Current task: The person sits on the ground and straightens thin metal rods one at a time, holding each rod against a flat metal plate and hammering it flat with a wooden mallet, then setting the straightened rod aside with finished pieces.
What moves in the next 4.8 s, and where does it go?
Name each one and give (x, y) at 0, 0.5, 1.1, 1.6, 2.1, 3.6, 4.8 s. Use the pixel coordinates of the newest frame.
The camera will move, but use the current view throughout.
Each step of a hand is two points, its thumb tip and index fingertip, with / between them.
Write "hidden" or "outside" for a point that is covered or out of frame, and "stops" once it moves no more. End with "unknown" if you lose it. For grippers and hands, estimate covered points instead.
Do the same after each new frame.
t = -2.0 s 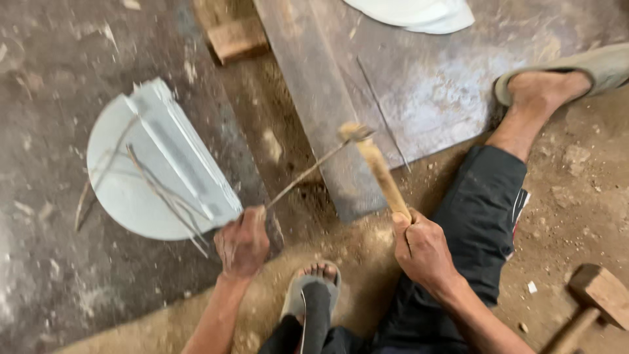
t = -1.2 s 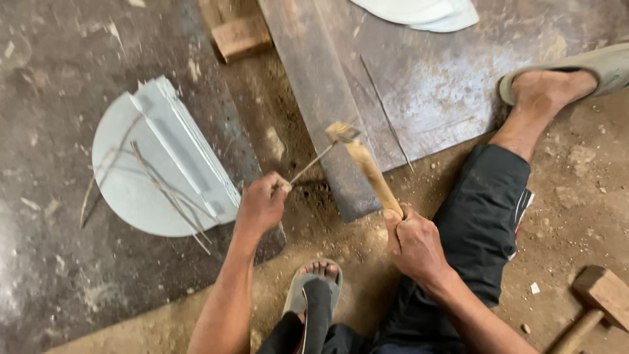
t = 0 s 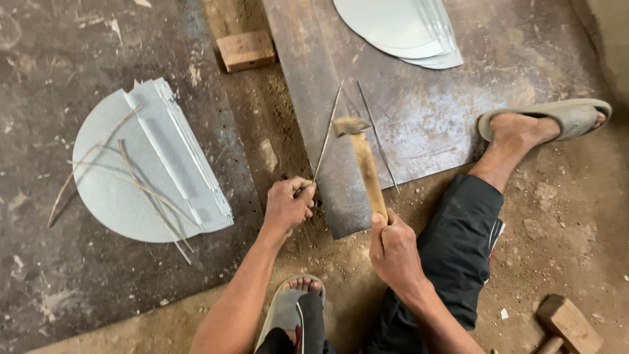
wooden-handled hammer: (368, 169) (359, 158) (375, 144) (365, 138) (361, 141) (361, 148) (356, 208)
thin metal rod: (327, 136) (328, 147) (324, 155) (321, 163) (320, 170) (329, 155) (330, 149)
left hand: (312, 188)/(314, 189) (312, 195)/(316, 196) (306, 209)/(308, 209) (301, 224)/(304, 225) (306, 226)/(307, 224) (323, 206)/(320, 208) (322, 207)/(320, 209)
right hand: (372, 214)/(378, 231) (369, 203)/(377, 220) (376, 196)/(380, 204) (373, 183)/(380, 197) (373, 178)/(381, 200) (372, 188)/(377, 205) (377, 251)/(381, 256)

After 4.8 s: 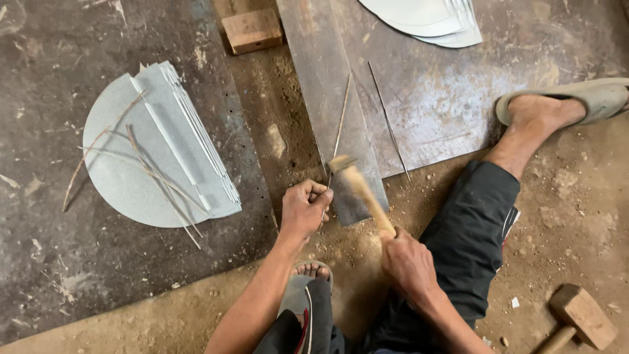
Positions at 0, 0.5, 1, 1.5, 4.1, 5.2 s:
wooden-handled hammer: (366, 195) (362, 173) (369, 118) (376, 113) (380, 219) (371, 173)
thin metal rod: (339, 133) (333, 143) (333, 151) (337, 151) (418, 103) (418, 103)
thin metal rod: (94, 145) (94, 145) (94, 145) (94, 145) (82, 146) (355, 135)
left hand: (330, 193)/(329, 195) (329, 193)/(328, 196) (329, 195)/(327, 198) (335, 196)/(329, 200) (89, 181)/(87, 179) (317, 162)/(318, 162)
right hand: (386, 238)/(391, 243) (376, 213)/(385, 227) (381, 152)/(388, 175) (385, 154)/(394, 177) (379, 244)/(381, 251) (388, 215)/(394, 231)

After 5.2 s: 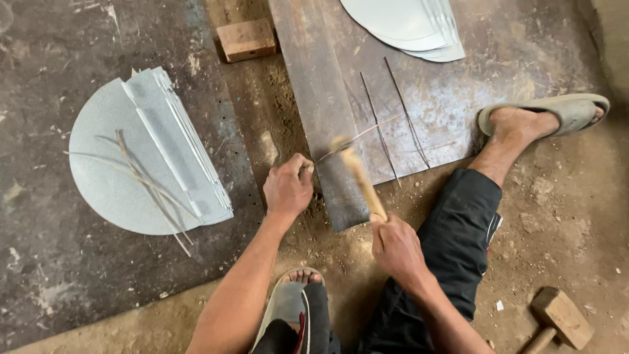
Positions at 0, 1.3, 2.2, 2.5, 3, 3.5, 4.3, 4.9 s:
wooden-handled hammer: (362, 181) (395, 179) (380, 182) (367, 187) (371, 187) (382, 178) (379, 174) (385, 174)
thin metal rod: (346, 144) (297, 176) (309, 176) (308, 175) (306, 177) (300, 183) (298, 185) (306, 176)
left hand: (309, 170)/(309, 169) (252, 203)/(255, 195) (266, 203)/(271, 195) (269, 200)/(273, 194) (270, 200)/(272, 197) (254, 218)/(254, 213) (258, 218)/(259, 218) (281, 194)/(282, 195)
right hand: (378, 222)/(384, 237) (396, 218)/(399, 236) (392, 222)/(397, 236) (385, 227)/(393, 242) (385, 229)/(390, 238) (390, 216)/(397, 233) (387, 216)/(392, 229) (391, 213)/(396, 227)

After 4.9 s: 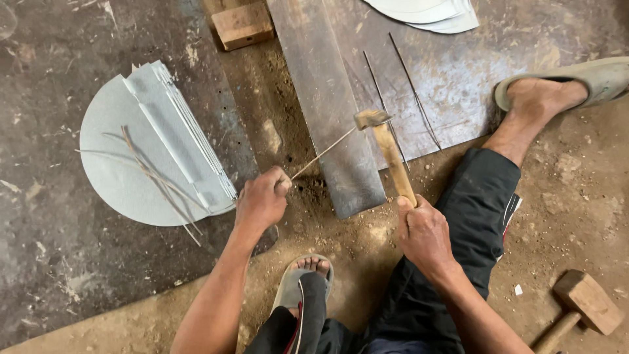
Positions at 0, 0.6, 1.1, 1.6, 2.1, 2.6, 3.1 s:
wooden-handled hammer: (392, 157) (372, 166) (374, 162) (369, 167) (386, 172) (364, 167) (370, 164)
thin metal rod: (310, 163) (330, 145) (343, 134) (343, 133) (343, 132) (344, 130) (313, 155)
left hand: (286, 183)/(286, 184) (301, 167)/(301, 165) (309, 154)/(308, 154) (308, 155)/(307, 153) (305, 158)/(309, 154) (296, 165)/(303, 158) (275, 180)/(280, 175)
right hand: (399, 198)/(405, 212) (389, 203)/(401, 220) (393, 201)/(403, 219) (388, 209)/(392, 214) (399, 215)/(407, 231) (386, 208)/(395, 219) (388, 205)/(395, 215)

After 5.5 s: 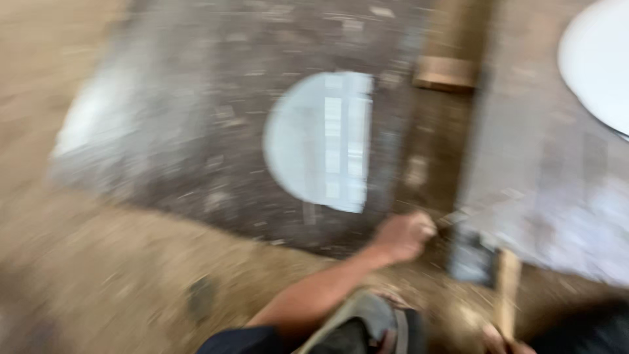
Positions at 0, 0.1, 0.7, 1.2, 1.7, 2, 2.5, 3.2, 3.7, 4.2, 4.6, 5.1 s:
wooden-handled hammer: (507, 290) (522, 296) (522, 256) (540, 256) (542, 252) (537, 254) (529, 257) (507, 259) (520, 248) (512, 211) (516, 234) (508, 262)
thin metal rod: hidden hidden (470, 220) (458, 225) (445, 226) (446, 226) (448, 226) (460, 238) (477, 194) (482, 192) (484, 190) (488, 193)
left hand: (429, 233)/(436, 234) (439, 229)/(440, 229) (437, 228)/(433, 226) (414, 236)/(412, 235) (392, 242)/(391, 244) (389, 242)/(388, 242) (402, 238)/(403, 236) (412, 279)/(414, 276) (445, 254)/(445, 257) (449, 250)/(448, 253) stops
right hand: (497, 320)/(493, 324) (508, 336)/(506, 340) (524, 309)/(520, 328) (533, 310)/(529, 329) (538, 306)/(535, 326) (532, 306)/(533, 333) (527, 312)/(526, 333) (507, 311)/(509, 337) (510, 291)/(514, 319) (506, 256)/(507, 288) (506, 282)/(506, 308) (504, 309)/(507, 338)

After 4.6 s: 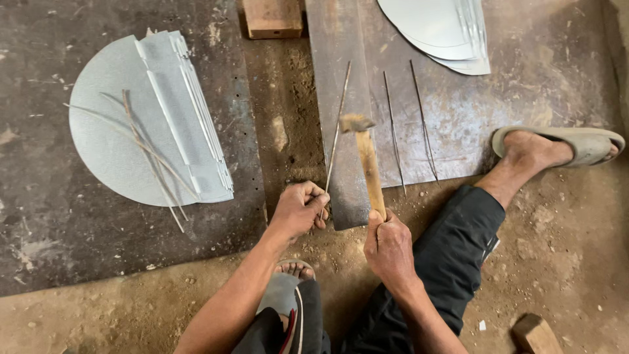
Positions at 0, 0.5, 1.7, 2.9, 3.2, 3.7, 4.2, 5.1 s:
wooden-handled hammer: (369, 165) (371, 190) (376, 137) (385, 152) (374, 174) (377, 220) (357, 240) (365, 220)
thin metal rod: (336, 133) (339, 133) (339, 142) (343, 138) (342, 139) (325, 146) (399, 102) (424, 120)
left hand: (326, 199)/(325, 202) (327, 199)/(326, 203) (329, 203)/(324, 207) (334, 208)/(323, 210) (333, 209)/(323, 212) (323, 207)/(321, 202) (424, 179)/(396, 147) (142, 172)/(131, 174)
right hand: (371, 210)/(377, 232) (377, 232)/(385, 252) (384, 176)/(387, 199) (387, 197)/(391, 218) (381, 217)/(384, 232) (385, 262)/(388, 275) (361, 274)/(362, 296) (364, 259)/(355, 275)

